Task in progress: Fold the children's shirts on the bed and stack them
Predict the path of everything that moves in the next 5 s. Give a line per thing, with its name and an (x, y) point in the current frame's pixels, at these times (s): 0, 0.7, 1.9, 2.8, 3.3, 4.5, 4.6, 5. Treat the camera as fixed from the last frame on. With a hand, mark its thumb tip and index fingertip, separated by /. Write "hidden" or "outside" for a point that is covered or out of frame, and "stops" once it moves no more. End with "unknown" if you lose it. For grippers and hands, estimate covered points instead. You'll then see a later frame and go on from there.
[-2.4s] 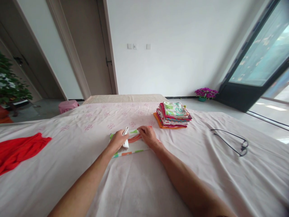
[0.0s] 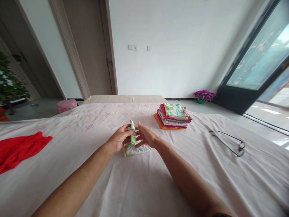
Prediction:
white patterned shirt: (133, 143) (141, 139) (141, 141) (138, 141) stops
left hand: (138, 131)/(135, 126) (133, 150)/(135, 132) (141, 145)/(138, 133) (115, 155)/(115, 144) stops
right hand: (137, 123)/(130, 130) (143, 132)/(142, 132) (141, 135)/(142, 128) (132, 143)/(131, 135) (126, 137)/(128, 130) (141, 135)/(142, 136) (140, 136)/(141, 137) (140, 135)/(139, 136)

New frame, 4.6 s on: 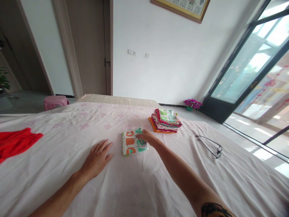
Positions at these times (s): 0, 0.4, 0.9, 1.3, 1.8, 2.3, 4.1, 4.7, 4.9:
white patterned shirt: (135, 142) (134, 141) (158, 115) (170, 112) (169, 114) stops
right hand: (136, 137)/(137, 138) (136, 136)/(135, 137) (159, 109)/(159, 111) (173, 106)/(173, 108) (171, 109)/(171, 111) (174, 109)/(175, 109) unknown

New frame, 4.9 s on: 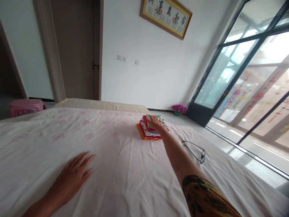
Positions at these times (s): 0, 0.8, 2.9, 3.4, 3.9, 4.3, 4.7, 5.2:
red tie-front shirt: hidden outside (48, 162) (51, 157) (45, 164) (37, 176) (38, 172) (37, 169)
left hand: (91, 169)/(94, 157) (91, 170)/(94, 157) (58, 149)/(62, 143) (52, 161)/(55, 155) (43, 160)/(46, 155) (82, 179)/(90, 167) (75, 174)/(81, 163) (55, 158)/(56, 162)
right hand: (147, 119)/(149, 115) (150, 121)/(147, 117) (135, 151)/(134, 146) (136, 151)/(134, 147) (135, 153)/(133, 148) (136, 155)/(130, 151) (135, 155)/(129, 152) (125, 157)/(123, 152)

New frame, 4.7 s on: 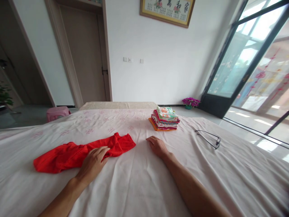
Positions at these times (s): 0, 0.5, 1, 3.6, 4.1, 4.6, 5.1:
red tie-front shirt: (83, 155) (81, 153) (81, 152) (102, 144) (105, 150) (107, 150) (109, 150)
left hand: (108, 155)/(111, 148) (93, 144)/(93, 148) (98, 151)/(97, 143) unknown
right hand: (151, 143)/(146, 141) (143, 144)/(141, 141) (124, 142)/(123, 142) (126, 145)/(122, 140) (125, 145)/(121, 143) (125, 143)/(122, 143) (126, 143)/(123, 142)

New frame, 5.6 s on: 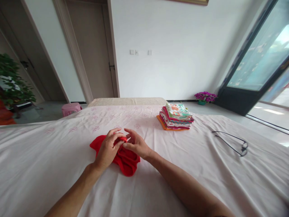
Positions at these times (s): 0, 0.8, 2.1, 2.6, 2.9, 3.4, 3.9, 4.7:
red tie-front shirt: (119, 154) (126, 135) (119, 145) (117, 118) (112, 128) (118, 152) (117, 149) (116, 145)
left hand: (123, 139)/(125, 138) (126, 146)/(126, 145) (103, 140)/(100, 141) (70, 101)/(72, 99) (58, 83)/(60, 83) (98, 117)/(95, 120) (107, 134)/(107, 127) (132, 163)/(132, 153)
right hand: (124, 145)/(124, 131) (149, 117)/(150, 115) (147, 137)/(149, 136) (158, 100)/(158, 102) (162, 81)/(160, 85) (140, 110)/(142, 111) (145, 123)/(148, 119) (141, 142)/(140, 142)

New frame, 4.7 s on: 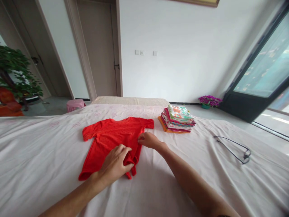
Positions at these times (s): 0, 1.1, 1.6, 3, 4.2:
left hand: (130, 161)/(131, 152) (116, 143)/(120, 145) (117, 146)/(122, 151) (88, 164)/(86, 168) (97, 119)/(96, 117)
right hand: (140, 141)/(139, 141) (150, 153)/(147, 149) (159, 150)/(156, 147) (146, 143)/(147, 147) (139, 115)/(140, 115)

